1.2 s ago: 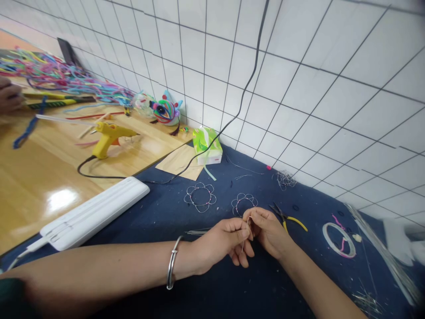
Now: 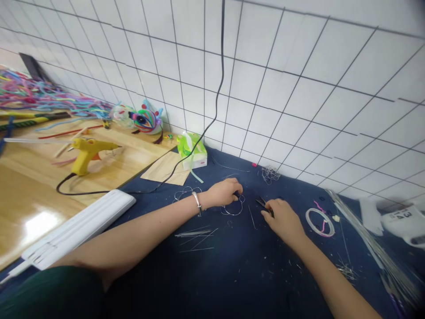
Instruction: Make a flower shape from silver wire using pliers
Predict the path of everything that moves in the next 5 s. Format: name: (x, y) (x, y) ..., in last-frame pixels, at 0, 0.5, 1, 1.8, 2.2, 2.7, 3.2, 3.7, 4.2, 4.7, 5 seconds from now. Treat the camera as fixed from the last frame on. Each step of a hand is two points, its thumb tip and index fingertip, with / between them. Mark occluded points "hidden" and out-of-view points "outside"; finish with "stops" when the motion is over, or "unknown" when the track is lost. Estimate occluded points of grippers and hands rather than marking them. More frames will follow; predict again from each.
yellow-handled pliers: (268, 209) (273, 216) (274, 212) (296, 217) stops
partial silver wire flower: (232, 205) (231, 211) (241, 201) (240, 201) (241, 200) (242, 208) (243, 209) (245, 214) (246, 221) (247, 228) (250, 227)
short silver wire piece: (252, 217) (252, 217) (252, 217) (252, 217) (253, 214) (254, 209) (255, 206) (260, 204) (264, 215) (255, 211) (256, 209)
left hand: (238, 199)/(242, 195) (234, 202)/(238, 199) (244, 198)/(246, 194) (244, 192)/(242, 192) (243, 190)/(242, 192) (245, 197)/(247, 198) (242, 200)/(247, 199) (249, 205)/(251, 206) (255, 214)/(254, 214) stops
right hand: (265, 212)/(267, 210) (275, 224)/(275, 211) (278, 222)/(276, 211) (252, 222)/(257, 221) (258, 221)/(256, 221) (262, 220)/(256, 217) (265, 218)/(259, 216) (266, 213)/(263, 209) (267, 220)/(263, 216) (262, 214)/(254, 212) (266, 208)/(258, 207)

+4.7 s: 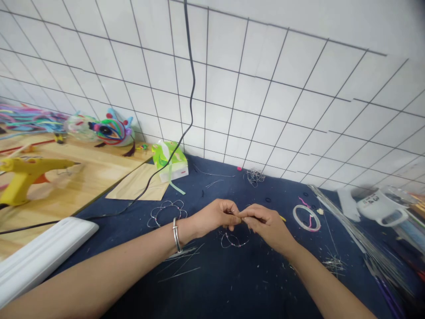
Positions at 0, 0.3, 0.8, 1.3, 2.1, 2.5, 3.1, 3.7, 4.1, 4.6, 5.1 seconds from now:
yellow-handled pliers: (282, 218) (282, 218) (282, 218) (282, 218) (282, 218) (282, 218) (260, 212) (276, 223) (256, 224) (254, 223) (253, 223)
partial silver wire flower: (235, 237) (237, 235) (237, 240) (236, 243) (236, 242) (237, 242) (234, 234) (231, 219) (229, 223) (231, 224) (231, 227)
short silver wire piece: (240, 217) (242, 215) (242, 220) (242, 221) (244, 220) (244, 219) (243, 204) (232, 194) (231, 195) (234, 197) (237, 200)
left hand: (241, 221)/(239, 220) (241, 219)/(242, 219) (241, 226)/(243, 222) (240, 229)/(243, 230) (239, 227)/(243, 231) (239, 229)/(244, 232) (238, 217)/(240, 221) (233, 206)/(234, 208) (233, 206)/(234, 209) (234, 208)/(236, 211) (236, 211)/(237, 215)
right hand: (248, 219)/(240, 218) (252, 211)/(244, 212) (250, 213)/(244, 212) (247, 216)/(243, 215) (248, 214)/(246, 221) (246, 215)/(244, 221) (252, 217)/(253, 205) (278, 226)/(277, 223) (254, 225)/(259, 215) (253, 226)/(257, 215) (252, 229)/(256, 216)

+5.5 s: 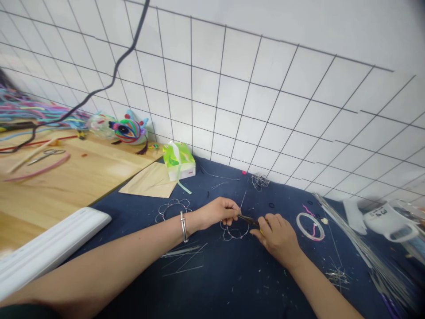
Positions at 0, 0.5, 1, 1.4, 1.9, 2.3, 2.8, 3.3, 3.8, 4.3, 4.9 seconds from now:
yellow-handled pliers: (257, 224) (256, 225) (257, 224) (255, 223) (256, 222) (256, 223) (258, 227) (258, 227) (258, 227) (272, 217) (267, 220)
partial silver wire flower: (235, 229) (236, 229) (235, 230) (235, 230) (236, 229) (236, 229) (234, 226) (233, 225) (234, 226) (238, 237) (243, 248)
short silver wire piece: (243, 201) (244, 203) (244, 202) (244, 202) (244, 202) (245, 202) (248, 210) (248, 205) (250, 204) (253, 215) (254, 233)
left hand: (240, 214)/(241, 217) (241, 214)/(241, 217) (241, 215)/(241, 218) (241, 214)/(240, 218) (241, 213)/(240, 217) (238, 213)/(241, 216) (239, 212)/(242, 217) (238, 211)/(243, 215) (239, 212)/(243, 216) (244, 221)/(246, 227) (249, 232)/(251, 238)
right hand: (255, 232)/(260, 220) (254, 233)/(258, 221) (256, 232)/(260, 221) (256, 232)/(259, 220) (256, 232)/(259, 221) (255, 231)/(259, 221) (255, 230)/(258, 225) (256, 229)/(256, 231) (256, 229)/(257, 237) (261, 222)/(264, 215) (260, 225)/(259, 228)

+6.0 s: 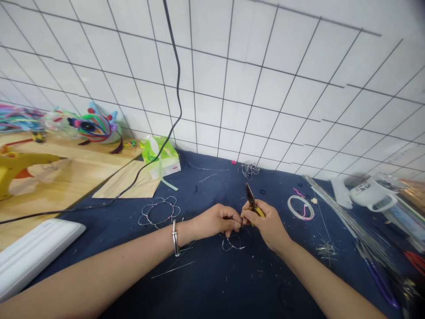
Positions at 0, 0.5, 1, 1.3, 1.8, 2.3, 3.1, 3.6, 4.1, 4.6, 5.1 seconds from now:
yellow-handled pliers: (254, 205) (253, 206) (253, 208) (252, 208) (256, 208) (250, 213) (260, 204) (253, 210) (258, 207) (261, 206) (261, 208)
partial silver wire flower: (233, 240) (232, 240) (235, 238) (234, 240) (228, 225) (225, 218) (227, 231) (232, 242) (236, 236) (241, 235) (238, 243)
short silver wire piece: (244, 222) (242, 212) (243, 223) (243, 223) (238, 210) (232, 202) (240, 204) (243, 224) (245, 221) stops
left hand: (242, 226)/(242, 229) (241, 225)/(241, 227) (240, 225)/(240, 230) (242, 226)/(241, 232) (233, 209)/(233, 214) (229, 206)/(230, 209) (235, 219)/(236, 222) (241, 230)/(242, 234) (242, 220)/(246, 220) (243, 225)/(247, 222) (246, 226)/(247, 230)

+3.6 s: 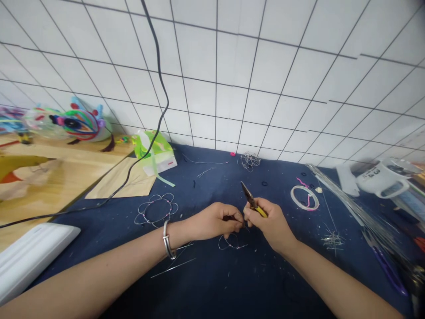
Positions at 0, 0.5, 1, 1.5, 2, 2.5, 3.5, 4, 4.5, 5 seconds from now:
yellow-handled pliers: (254, 205) (259, 201) (263, 200) (263, 202) (260, 215) (253, 230) (255, 210) (241, 206) (246, 205) (244, 203)
partial silver wire flower: (232, 239) (236, 233) (241, 232) (238, 241) (230, 247) (220, 242) (223, 242) (223, 256) (233, 254) (230, 252)
short silver wire piece: (244, 220) (246, 217) (248, 215) (247, 216) (233, 206) (229, 203) (236, 210) (231, 228) (233, 228) (230, 216)
left hand: (241, 226)/(243, 230) (242, 216)/(247, 216) (243, 221)/(247, 218) (246, 222)/(247, 226) (233, 227)/(234, 231) (226, 225)/(228, 229) (227, 232)/(230, 238) (228, 234)/(235, 242) (229, 233)/(233, 238) (230, 231)/(230, 238)
right hand: (248, 210)/(247, 214) (252, 207)/(250, 209) (255, 204)/(253, 207) (255, 207)/(254, 209) (256, 221)/(252, 219) (250, 237)/(250, 228) (246, 220)/(247, 210) (233, 214)/(233, 214) (236, 212)/(236, 210) (238, 210)/(234, 208)

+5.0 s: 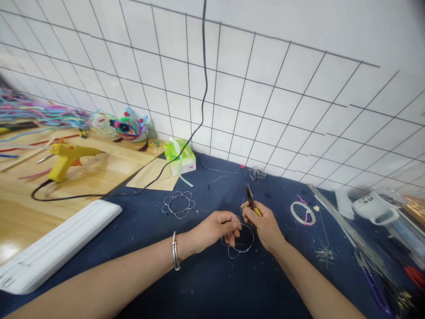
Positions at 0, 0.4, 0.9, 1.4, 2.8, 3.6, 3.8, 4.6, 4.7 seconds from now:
yellow-handled pliers: (252, 205) (255, 224) (253, 224) (259, 222) (253, 228) (253, 228) (254, 228) (253, 230) (253, 231)
partial silver wire flower: (239, 239) (233, 226) (233, 228) (231, 231) (228, 242) (229, 239) (232, 236) (229, 241) (228, 241)
short silver wire piece: (241, 213) (234, 196) (237, 200) (239, 208) (243, 212) (245, 214) (247, 212) (243, 221) (242, 222)
left hand: (241, 223)/(240, 230) (234, 210)/(235, 217) (234, 212)/(234, 219) (235, 215)/(237, 220) (237, 227)/(236, 233) (237, 223)/(236, 229) (236, 220)/(236, 225) (234, 228)/(234, 231) (235, 229)/(235, 232)
right hand: (248, 209)/(244, 208) (252, 230)/(253, 221) (250, 229)/(252, 219) (256, 225)/(256, 216) (250, 235)/(249, 229) (250, 232)/(249, 229) (250, 230)/(251, 228) (249, 235)/(249, 232) (250, 235)/(249, 233)

